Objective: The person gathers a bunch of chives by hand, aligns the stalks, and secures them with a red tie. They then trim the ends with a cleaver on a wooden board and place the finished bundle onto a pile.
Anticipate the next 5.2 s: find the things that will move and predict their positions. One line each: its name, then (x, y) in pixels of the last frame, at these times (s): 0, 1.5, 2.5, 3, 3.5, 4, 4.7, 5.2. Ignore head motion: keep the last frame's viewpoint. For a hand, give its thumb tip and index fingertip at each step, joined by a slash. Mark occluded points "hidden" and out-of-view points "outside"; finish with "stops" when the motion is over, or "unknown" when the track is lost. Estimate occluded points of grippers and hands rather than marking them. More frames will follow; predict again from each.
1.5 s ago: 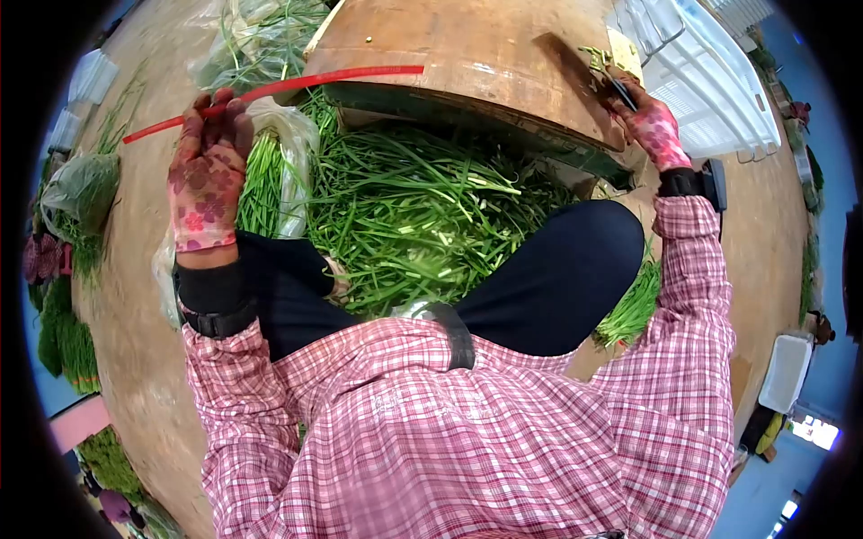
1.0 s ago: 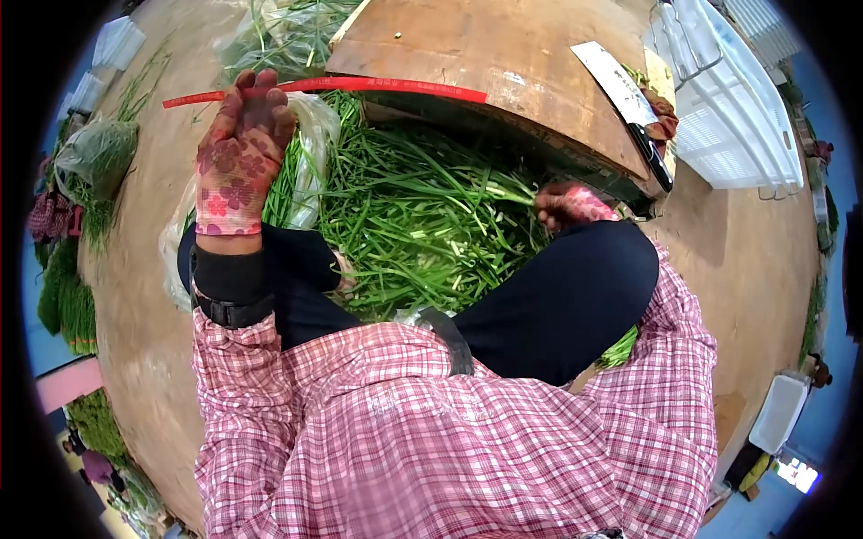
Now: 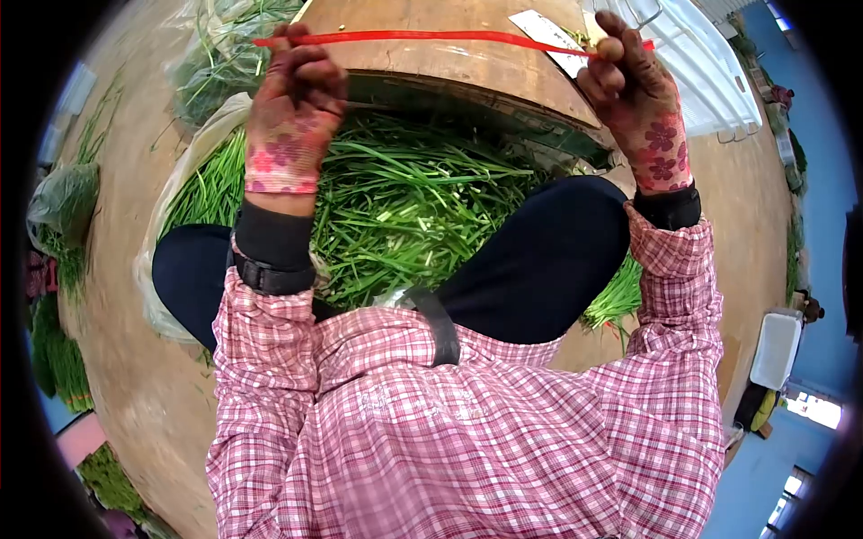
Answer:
red tie strip: (452, 35) outside stops
large bunch of chives: hidden hidden hidden hidden (166, 229) (166, 229) (207, 204) (196, 190)
few loose chive stalks: (438, 163) (438, 163) (358, 191) hidden hidden hidden hidden hidden
left hand: (273, 45)/(289, 29) outside (490, 198)/(492, 153) (327, 268)/(365, 241) (161, 208)/(166, 211) (188, 205)/(193, 201) (207, 162)/(196, 166) (194, 146)/(192, 152)
right hand: (643, 39)/(600, 15) (558, 169)/(547, 151) (581, 265)/(581, 229) (548, 208)/(556, 199) (253, 228)/(255, 212) (174, 179)/(186, 181) (223, 151)/(246, 147) (220, 149)/(225, 149)

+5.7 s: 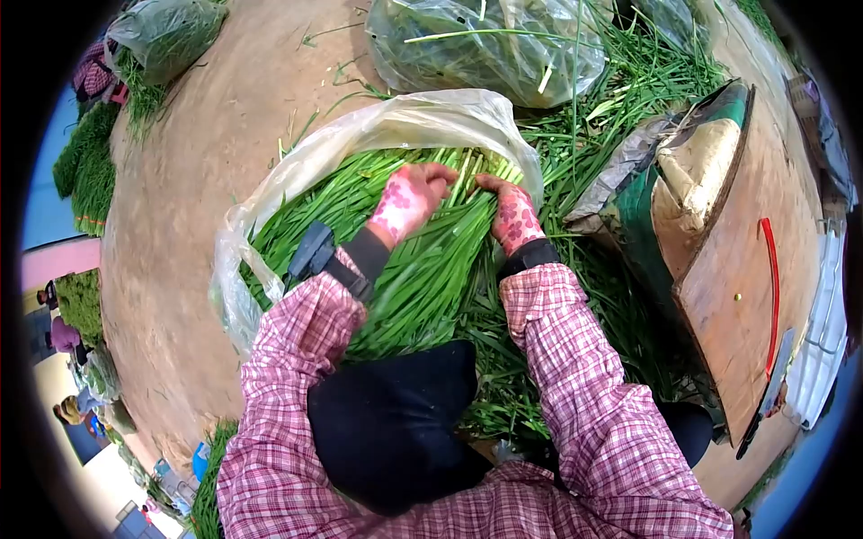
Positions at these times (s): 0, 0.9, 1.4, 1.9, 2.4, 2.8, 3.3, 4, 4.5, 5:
large bunch of chives: (438, 256) (449, 274) hidden hidden hidden outside outside outside outside outside
left hand: (448, 185)/(454, 178) (449, 232)/(473, 216) (77, 284)/(190, 209) outside (672, 528)/(719, 487) (680, 461)/(688, 427) outside/(616, 508) outside outside outside
right hand: (481, 179)/(475, 178) (476, 219)/(490, 183) unknown

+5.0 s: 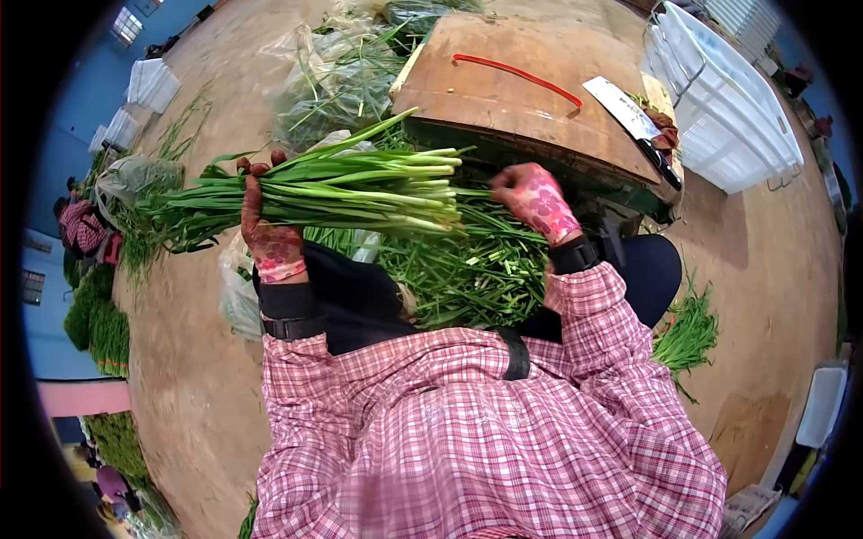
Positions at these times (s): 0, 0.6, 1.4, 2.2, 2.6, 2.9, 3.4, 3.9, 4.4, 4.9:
large bunch of chives: (303, 193) (304, 186) (306, 190) (282, 186) (287, 192) (286, 192) (308, 176) (297, 170) (302, 169) (276, 170)
left hand: (247, 184)/(246, 161) (258, 171)/(255, 158) (259, 174)/(258, 165) (235, 184)/(241, 177) (257, 173)/(264, 166) (242, 182)/(250, 174) (263, 167)/(271, 160) (256, 160)/(258, 148) (244, 168)/(251, 160) (212, 187)/(217, 176)
right hand: (495, 197)/(499, 192) (451, 200)/(456, 199) (457, 202)/(456, 185) (519, 223)/(513, 213) (430, 190)/(431, 169) (491, 179)/(493, 167) (435, 164)/(423, 155) (410, 158)/(411, 169) (457, 165)/(467, 145) (566, 170)/(576, 167)

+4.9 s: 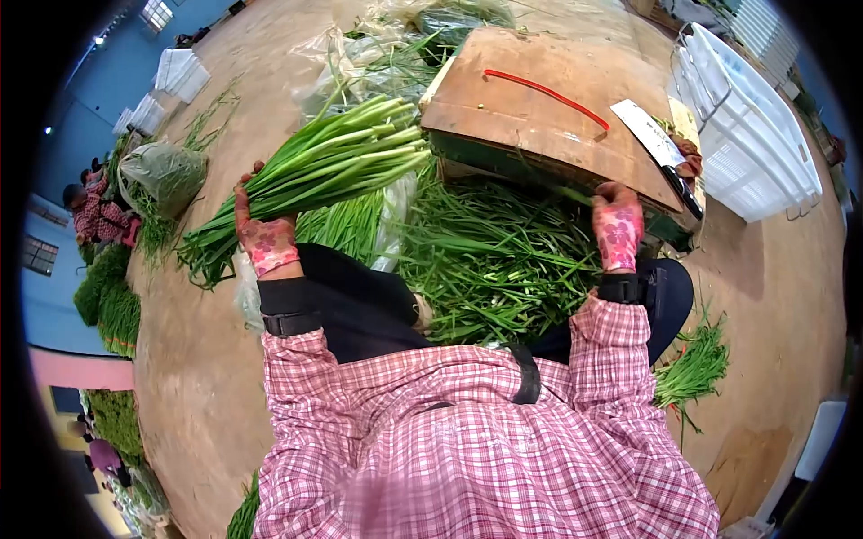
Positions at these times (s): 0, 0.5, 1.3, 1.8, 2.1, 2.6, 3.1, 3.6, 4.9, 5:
large bunch of chives: (305, 175) (341, 178) (338, 180) (329, 182) (311, 168) (433, 133) (454, 161) (442, 158) (423, 141) (430, 144)
left hand: (239, 187)/(246, 175) (274, 176)/(282, 164) (277, 169)/(276, 150) (308, 159)/(309, 140) (335, 145)/(326, 139) (347, 111)/(376, 105) (452, 167)/(499, 164) (458, 168)/(490, 165) (453, 148)/(476, 157) (458, 150)/(480, 163)
right hand: (591, 194)/(601, 192) (449, 197)/(449, 179) (457, 128)/(445, 115) (431, 218)/(461, 77) (436, 273)/(443, 171) (468, 212)/(457, 211) (496, 209)/(471, 218) (502, 202)/(510, 207) (496, 187)/(498, 184) (488, 187)/(495, 185)

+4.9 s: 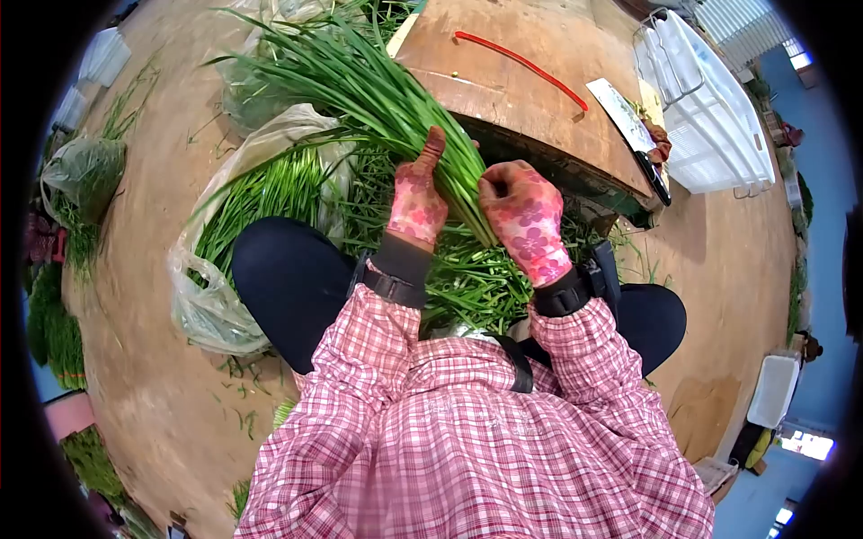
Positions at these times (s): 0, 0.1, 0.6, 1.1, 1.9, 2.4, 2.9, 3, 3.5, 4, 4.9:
large bunch of chives: (398, 119) (404, 121) (394, 133) (392, 128) (403, 128) (400, 133) (398, 127) (398, 129) (406, 139) (419, 147) (406, 139)
left hand: (439, 131)/(458, 140) (443, 132)/(460, 144) (427, 137)/(433, 131) (427, 135)/(435, 127) (445, 136)/(456, 127) (436, 139)/(446, 129) (452, 146)/(459, 136) (448, 142)/(457, 133) (433, 144)/(446, 138) (431, 165)/(451, 159) (443, 163)/(461, 122)
right hand: (487, 179)/(490, 175) (484, 182)/(490, 179) (561, 212)/(574, 185) (528, 205)/(546, 172) (501, 209)/(510, 201) (584, 194)/(589, 179) (481, 175)/(489, 174) (487, 176)/(488, 180) (574, 187)/(593, 150) (487, 196)/(484, 181) (478, 226)/(470, 201)

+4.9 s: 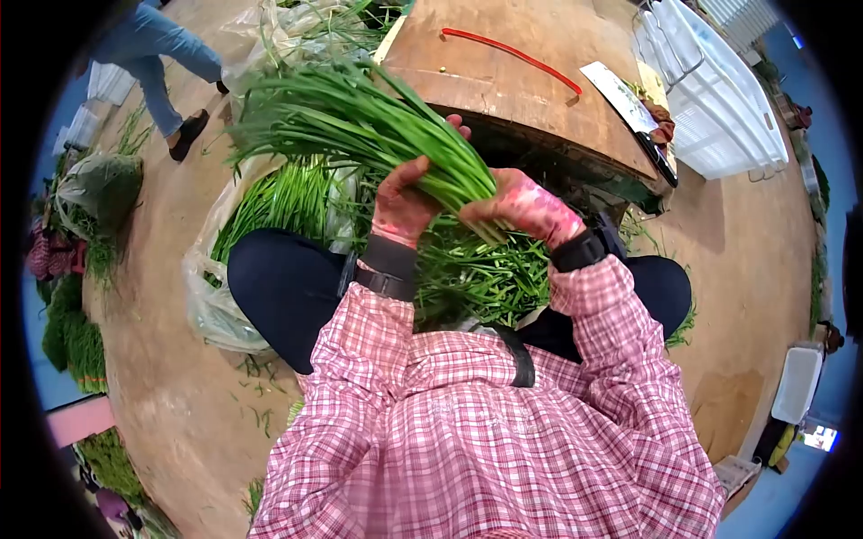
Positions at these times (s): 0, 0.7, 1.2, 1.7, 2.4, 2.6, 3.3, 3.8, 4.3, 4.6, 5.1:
red tie strip: (516, 53) (516, 53) (516, 53) (516, 53) (516, 53) (516, 53) (512, 52) (501, 49) (535, 66) stops
large bunch of chives: (387, 135) (361, 138) (373, 118) (461, 115) (449, 120) (431, 135) (454, 148) (280, 96) outside outside outside
left hand: (420, 154)/(443, 115) (339, 116)/(335, 102) (383, 104)/(388, 87) (449, 176)/(468, 162) (455, 170)/(490, 170) (455, 164)/(481, 150) (501, 230)/(496, 197) (388, 191)/(372, 136) outside (483, 43)/(461, 18) (452, 34)/(464, 24)
right hand: (463, 215)/(458, 191) (616, 146)/(622, 121) (518, 176)/(543, 109) (503, 189)/(491, 197) (482, 215)/(487, 224) (472, 243)/(479, 243) (532, 57)/(522, 41) (510, 54)/(509, 54) unknown

